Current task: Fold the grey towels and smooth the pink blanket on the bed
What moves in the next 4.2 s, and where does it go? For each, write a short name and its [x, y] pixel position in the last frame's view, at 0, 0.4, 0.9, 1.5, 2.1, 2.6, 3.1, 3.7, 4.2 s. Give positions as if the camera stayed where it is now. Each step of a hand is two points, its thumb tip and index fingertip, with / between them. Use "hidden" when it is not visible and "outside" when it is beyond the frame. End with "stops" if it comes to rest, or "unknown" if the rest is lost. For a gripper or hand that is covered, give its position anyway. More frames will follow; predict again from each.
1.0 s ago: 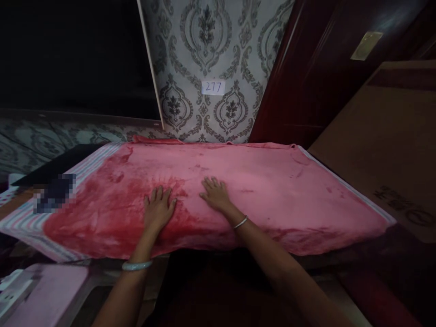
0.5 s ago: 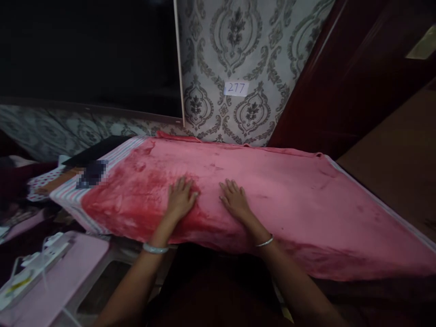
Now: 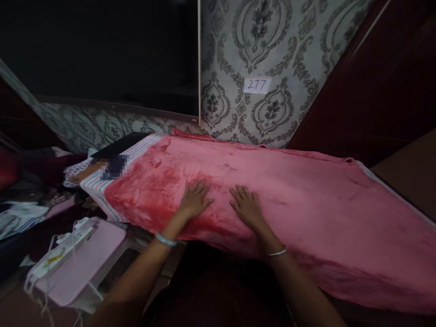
left hand: [212, 199]/[209, 186] [166, 186]/[159, 178] [214, 189]/[215, 178] [145, 181]/[142, 173] [197, 215]/[199, 198] [156, 209]/[156, 192] [148, 186]/[147, 178] [160, 171]/[158, 163] [167, 164]/[166, 158]

